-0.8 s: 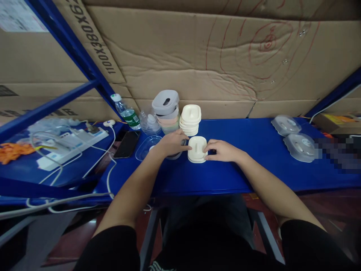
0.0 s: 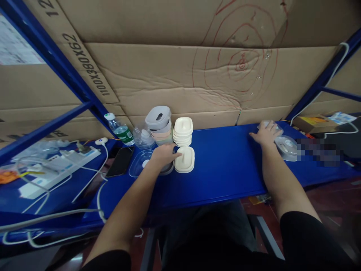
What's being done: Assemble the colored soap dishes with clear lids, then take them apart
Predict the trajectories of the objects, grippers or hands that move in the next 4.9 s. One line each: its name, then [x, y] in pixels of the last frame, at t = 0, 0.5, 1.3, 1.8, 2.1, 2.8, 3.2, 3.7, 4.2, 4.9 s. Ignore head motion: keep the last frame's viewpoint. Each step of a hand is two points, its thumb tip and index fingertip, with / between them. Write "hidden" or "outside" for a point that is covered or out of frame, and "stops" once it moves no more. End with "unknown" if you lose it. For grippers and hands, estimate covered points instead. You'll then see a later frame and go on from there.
clear soap dish lid: [272, 128] [238, 133] [205, 150] [160, 142] [138, 160] [123, 163] stops
gray slotted soap dish insert: [272, 130] [238, 135] [206, 153] [213, 141] [211, 142] [207, 145] [201, 153] [199, 148] [182, 135] [162, 159]
cream soap dish base: hidden hidden hidden hidden hidden hidden hidden [214, 153] [208, 147] [188, 156]
left hand: [181, 154]/[175, 149] [182, 150]/[178, 147] [203, 168]/[202, 143] [152, 138]/[154, 140] [131, 155]/[127, 163] [166, 140]/[163, 138] [202, 169]/[200, 141] [203, 165]/[196, 139] [183, 142]/[184, 139] [155, 150]/[155, 154]
right hand: [248, 131]/[261, 123] [235, 139]/[240, 127] [213, 167]/[207, 135] [216, 149]/[213, 132] [214, 149]/[212, 134] [211, 152]/[210, 136] [205, 170]/[203, 140] [207, 163]/[210, 130] [214, 141]/[210, 132] [196, 150]/[197, 145]

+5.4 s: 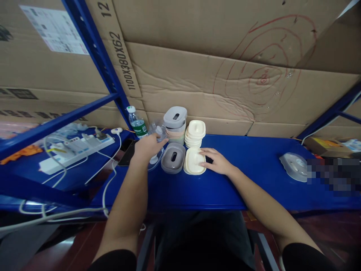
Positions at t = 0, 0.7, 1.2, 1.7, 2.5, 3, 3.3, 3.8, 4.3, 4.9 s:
clear soap dish lid: [296, 166] [294, 163] [242, 148] [235, 129] [168, 142] [151, 150] [151, 156] [155, 154] stops
gray slotted soap dish insert: [296, 168] [293, 165] [241, 150] [231, 148] [229, 148] [230, 148] [228, 147] [222, 144] [207, 149] [184, 143]
left hand: [167, 139]/[159, 139] [165, 139]/[156, 147] [168, 132]/[162, 140] [183, 140]/[180, 142] [158, 138]/[160, 136] [143, 147]/[143, 140] [150, 147]/[146, 139] [191, 146]/[190, 138] [193, 148]/[192, 141] [192, 153]/[185, 134]
right hand: [201, 165]/[198, 153] [267, 162]/[273, 154] [240, 156]/[249, 148] [235, 131]/[237, 131] [226, 143]/[227, 134] [226, 147]/[228, 141] [223, 152]/[227, 144] [221, 150]/[220, 138] [222, 154]/[216, 148] [216, 152]/[215, 140]

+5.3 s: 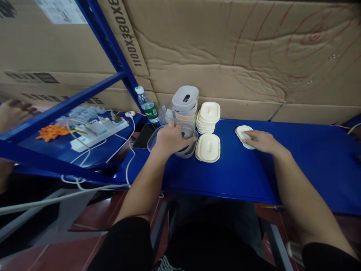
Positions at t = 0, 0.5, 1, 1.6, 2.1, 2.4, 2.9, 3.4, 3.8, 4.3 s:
cream soap dish base: [246, 136] [239, 138] [239, 140] [238, 142] [236, 139] [217, 145] [210, 146] [221, 129] [244, 128] [235, 143]
left hand: [194, 139]/[180, 131] [194, 133]/[185, 130] [186, 132]/[183, 127] [190, 129]/[187, 124] [165, 111]/[163, 116] [175, 114]/[174, 118] [191, 117]/[189, 119] [237, 152]/[236, 147] [237, 171]/[239, 159] [230, 165]/[228, 157]
right hand: [243, 139]/[242, 133] [241, 141]/[239, 134] [240, 143]/[239, 136] [236, 144]/[239, 134] [234, 152]/[234, 134] [217, 167]/[214, 134] [207, 165]/[206, 139] unknown

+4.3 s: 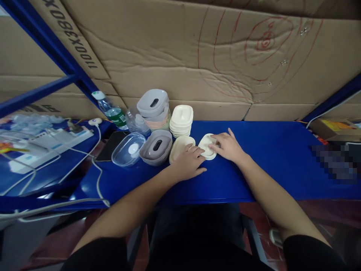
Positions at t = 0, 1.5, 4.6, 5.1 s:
gray slotted soap dish insert: [156, 146] [208, 147] [217, 148] [215, 148]
right hand: [209, 146]/[208, 138] [204, 174]/[212, 127] [216, 160]/[211, 136] [214, 161]/[209, 136]

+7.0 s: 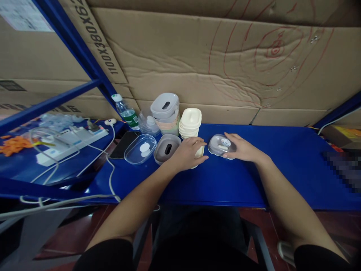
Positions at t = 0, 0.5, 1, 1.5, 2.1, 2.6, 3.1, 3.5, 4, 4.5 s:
clear soap dish lid: [222, 144] [224, 142] [224, 143] [221, 142] [219, 141] [221, 142] [221, 140] [223, 140] [230, 138] [241, 141]
gray slotted soap dish insert: [222, 146] [224, 145] [224, 145] [221, 145] [219, 143] [221, 144] [221, 142] [223, 142] [232, 140] [241, 144]
left hand: [207, 157]/[207, 146] [208, 161]/[208, 149] [208, 164]/[209, 151] stops
right hand: [223, 156]/[223, 133] [223, 153]/[226, 132] [222, 151]/[226, 132] [221, 151]/[224, 132] [219, 149]/[218, 133] [220, 151]/[221, 132] [221, 149]/[223, 131] [219, 148]/[220, 131] [226, 143]/[226, 129] [237, 146]/[234, 132]

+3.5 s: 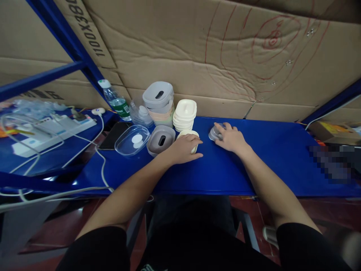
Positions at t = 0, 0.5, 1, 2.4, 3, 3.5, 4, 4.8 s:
cream soap dish base: [188, 140] [188, 140] [188, 140] [188, 140] [188, 140] [188, 140] [194, 138] [227, 142]
clear soap dish lid: [217, 132] [224, 130] [234, 134] [212, 141] [245, 127] [265, 123] [270, 126] [270, 126]
gray slotted soap dish insert: [217, 135] [226, 132] [235, 136] [212, 143] [245, 129] [265, 125] [270, 128] [270, 128]
left hand: [202, 156]/[203, 144] [202, 156]/[203, 144] [202, 156]/[203, 144] [204, 156]/[205, 142] [203, 155]/[203, 139] [201, 158]/[195, 150] [195, 151]/[196, 153] [192, 159]/[195, 136]
right hand: [213, 140]/[215, 124] [220, 136]/[220, 122] [230, 139]/[228, 125] [214, 155]/[211, 129] [241, 135]/[248, 121] [260, 126]/[270, 120] [208, 145]/[203, 142] [237, 120]/[235, 125]

